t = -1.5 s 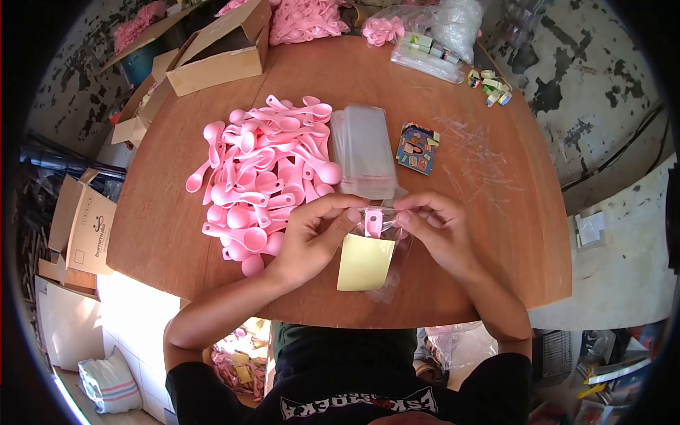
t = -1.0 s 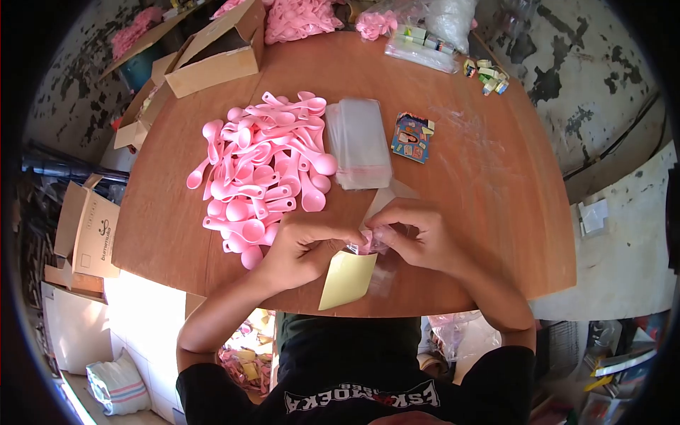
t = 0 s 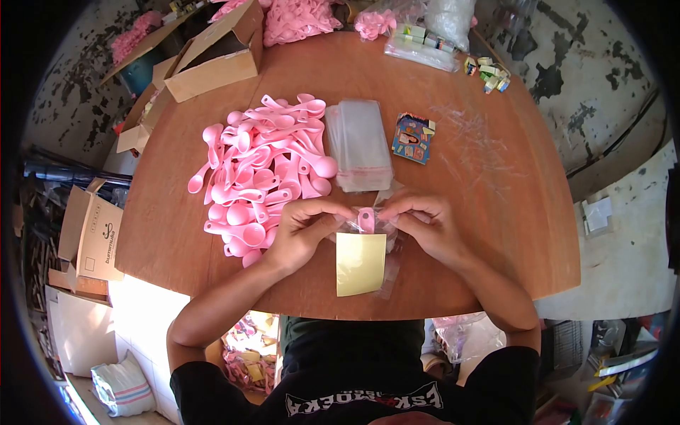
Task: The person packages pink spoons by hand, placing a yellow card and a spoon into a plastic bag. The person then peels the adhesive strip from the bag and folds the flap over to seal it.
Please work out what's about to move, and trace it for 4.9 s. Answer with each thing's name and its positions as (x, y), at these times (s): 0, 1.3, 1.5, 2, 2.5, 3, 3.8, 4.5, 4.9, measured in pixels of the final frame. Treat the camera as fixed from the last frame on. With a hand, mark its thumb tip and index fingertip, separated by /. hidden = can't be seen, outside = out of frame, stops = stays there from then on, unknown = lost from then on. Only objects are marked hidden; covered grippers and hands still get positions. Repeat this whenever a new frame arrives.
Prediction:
clear bag with yellow card and pink spoon: (361, 257) (238, 343) hidden hidden hidden hidden hidden hidden hidden
clear plastic bag: (390, 271) (390, 271) (390, 271) (385, 248) (390, 239) (349, 237) (320, 206) (315, 212) (318, 206)
yellow card with printed front: (412, 138) (412, 138) (412, 138) (412, 138) (412, 138) (412, 138) (428, 130) (389, 140) (401, 147)
left hand: (336, 218)/(353, 216) (243, 340)/(243, 326) (255, 339)/(255, 323) (344, 275)/(351, 267) (340, 213)/(371, 192) (346, 217)/(346, 212) (324, 174)/(334, 177) (332, 184)/(345, 179) (334, 182)/(346, 181)
right hand: (391, 218)/(379, 215) (403, 193)/(400, 173) (397, 200)/(395, 192) (381, 250)/(387, 243) (390, 220)/(397, 212) (396, 191)/(398, 174) (447, 141)/(446, 135) (420, 136)/(421, 118) (437, 149)/(445, 124)

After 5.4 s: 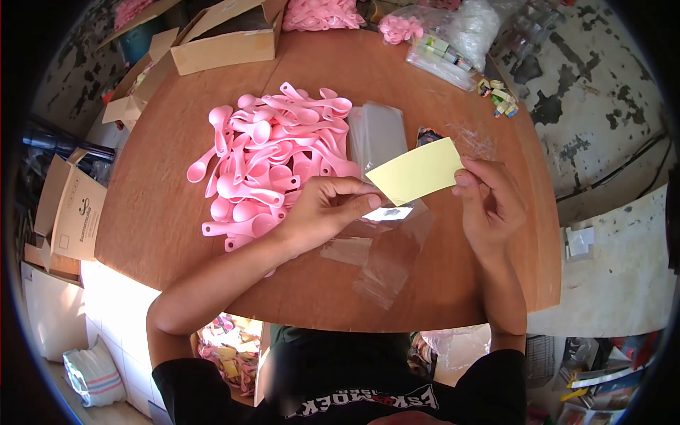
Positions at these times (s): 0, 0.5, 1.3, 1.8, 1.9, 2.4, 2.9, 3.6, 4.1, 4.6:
clear plastic bag: (361, 228) (357, 229) (376, 240) (407, 224) (415, 220) (340, 141) (231, 263) (325, 151) (417, 85) (401, 78)
yellow card with printed front: (415, 171) (405, 187) (366, 242) (393, 232) (400, 229) (326, 171) (236, 290) (307, 189) (370, 126) (360, 121)
pink plastic spoon: hidden hidden hidden hidden hidden hidden hidden (457, 102) (524, 81) (494, 66)
left hand: (376, 200)/(384, 195) (378, 204)/(385, 202) (375, 227)/(383, 207) (417, 238)/(444, 204) (434, 223)/(475, 183) (321, 167)/(352, 114) (238, 268)/(219, 231) (335, 161)/(336, 97) (419, 98)/(420, 54) (402, 96)/(403, 52)
right hand: (462, 173)/(465, 156) (448, 175)/(448, 162) (413, 232)/(400, 211) (419, 251)/(406, 231) (428, 233)/(413, 218) (365, 233)/(357, 220) (283, 224)/(266, 208) (502, 90)/(495, 76) (548, 129)/(567, 126) (520, 132)/(541, 122)

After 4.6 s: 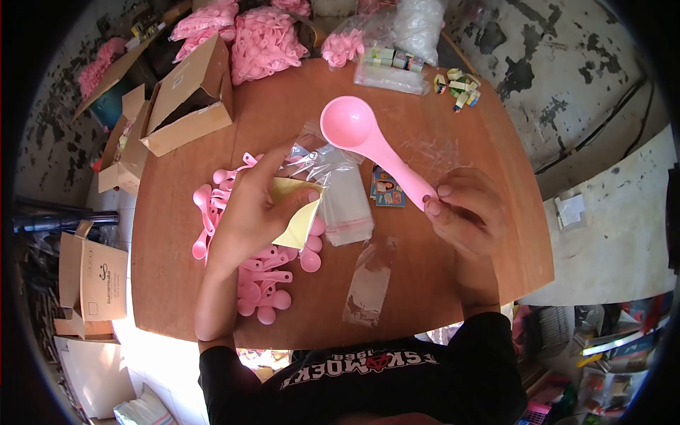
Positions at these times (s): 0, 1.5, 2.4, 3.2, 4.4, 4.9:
clear plastic bag: (305, 189) (340, 217) (324, 262) (360, 261) (365, 247) (353, 212)
yellow card with printed front: (296, 211) (331, 231) (306, 281) (344, 277) (356, 263) (352, 232)
pink plastic spoon: (380, 151) (364, 193) hidden (367, 255) (371, 238) (352, 214)
left hand: (315, 195)/(309, 148) (349, 224)/(352, 184) (350, 238)/(359, 204) (350, 256)/(385, 234) (369, 246)/(371, 179) (365, 235)/(356, 161)
right hand: (416, 204)/(426, 202) (401, 173)/(407, 158) (366, 206)/(368, 193) (404, 227)/(409, 223) (380, 224)/(379, 204) (378, 185)/(377, 181)

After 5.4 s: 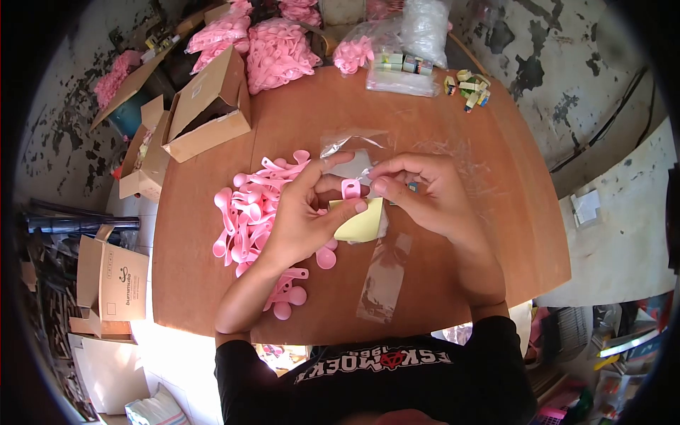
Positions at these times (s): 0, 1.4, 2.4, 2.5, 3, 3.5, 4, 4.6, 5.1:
clear plastic bag: (356, 197) (352, 237) (346, 236) (346, 238) (151, 375) hidden hidden hidden hidden
yellow card with printed front: (357, 220) (352, 246) (346, 243) (346, 245) (151, 375) hidden hidden hidden hidden
pink plastic spoon: (352, 193) (349, 201) (345, 200) (339, 205) hidden hidden hidden hidden hidden
left hand: (361, 205)/(351, 154) (321, 199)/(342, 190) (336, 229)/(336, 197) (333, 239)/(332, 205) (130, 371)/(117, 359) (252, 362)/(242, 366) (160, 346)/(147, 344) (333, 251)/(344, 242) (341, 218)/(357, 201)
right hand: (376, 186)/(371, 174) (387, 196)/(371, 190) (372, 223)/(363, 195) (375, 228)/(364, 198) (459, 161)/(441, 132) (420, 164)/(405, 148) (362, 215)/(362, 208) (366, 213)/(369, 213) (365, 218)/(368, 216)

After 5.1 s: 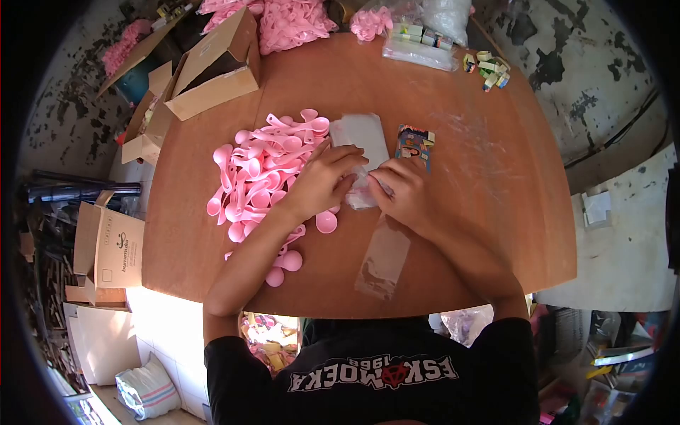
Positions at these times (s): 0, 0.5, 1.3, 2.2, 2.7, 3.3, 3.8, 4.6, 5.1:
clear plastic bag: (361, 157) (364, 172) (364, 167) (362, 170) (362, 185) (362, 123) (359, 140) (321, 102) (307, 96)
yellow card with printed front: (414, 147) (414, 147) (410, 151) (411, 165) (386, 185) (364, 120) (351, 151) (309, 125) (294, 124)
left hand: (346, 178)/(365, 161) (355, 177)/(355, 171) (351, 167)/(357, 162) (350, 172)/(355, 151) (358, 185)/(366, 162) (367, 104)/(367, 77) (372, 111)/(377, 89) (324, 101)/(324, 44) (310, 97)/(294, 39)
right hand: (373, 180)/(376, 178) (369, 183)/(373, 175) (411, 176)/(410, 162) (433, 172)/(431, 164) (412, 181)/(413, 175) (399, 99)/(394, 85) (382, 135)/(376, 112) (383, 85)/(384, 38) (369, 94)/(371, 54)

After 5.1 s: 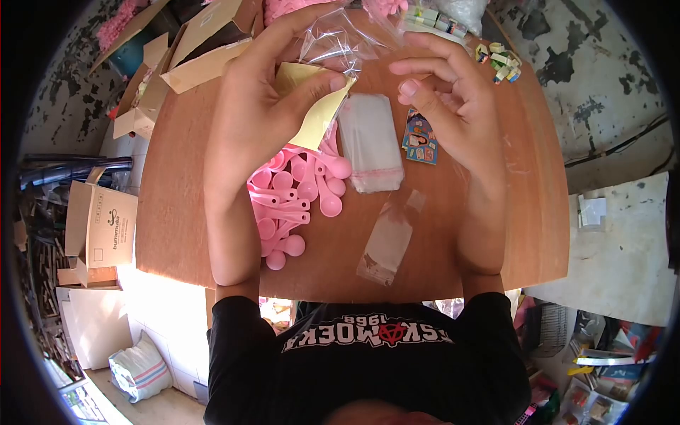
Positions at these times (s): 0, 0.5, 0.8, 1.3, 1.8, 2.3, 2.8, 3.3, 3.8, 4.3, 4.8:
clear plastic bag: (327, 76) (325, 70) (320, 69) (321, 66) (316, 76) (311, 69) (343, 81) (373, 104) (378, 100) (396, 127) (372, 143)
yellow card with printed front: (313, 106) (309, 106) (306, 105) (308, 101) (301, 110) (298, 104) (326, 111) (360, 121) (361, 122) (383, 141) (357, 161)
pink plastic spoon: hidden hidden hidden hidden hidden hidden (496, 59) (440, 64) (402, 85) (408, 121) (399, 135)
left hand: (337, 80)/(324, 13) (331, 76)/(333, 10) (336, 77)/(330, 11) (334, 71)/(325, 2) (322, 85)/(316, 5) (321, 73)/outside (348, 86)/(349, 27) (390, 122)/(399, 50) (386, 124)/(391, 50) (392, 111)/(395, 31) (380, 97)/(389, 91)
right hand: (402, 84)/(406, 42) (398, 78)/(393, 37) (413, 70)/(409, 38) (404, 76)/(398, 52) (311, 149)/(305, 140) (321, 147)/(319, 135) (513, 58)/(564, 50) (456, 65)/(507, 35) (435, 63)/(447, 44) (419, 93)/(416, 76) (409, 93)/(407, 73)

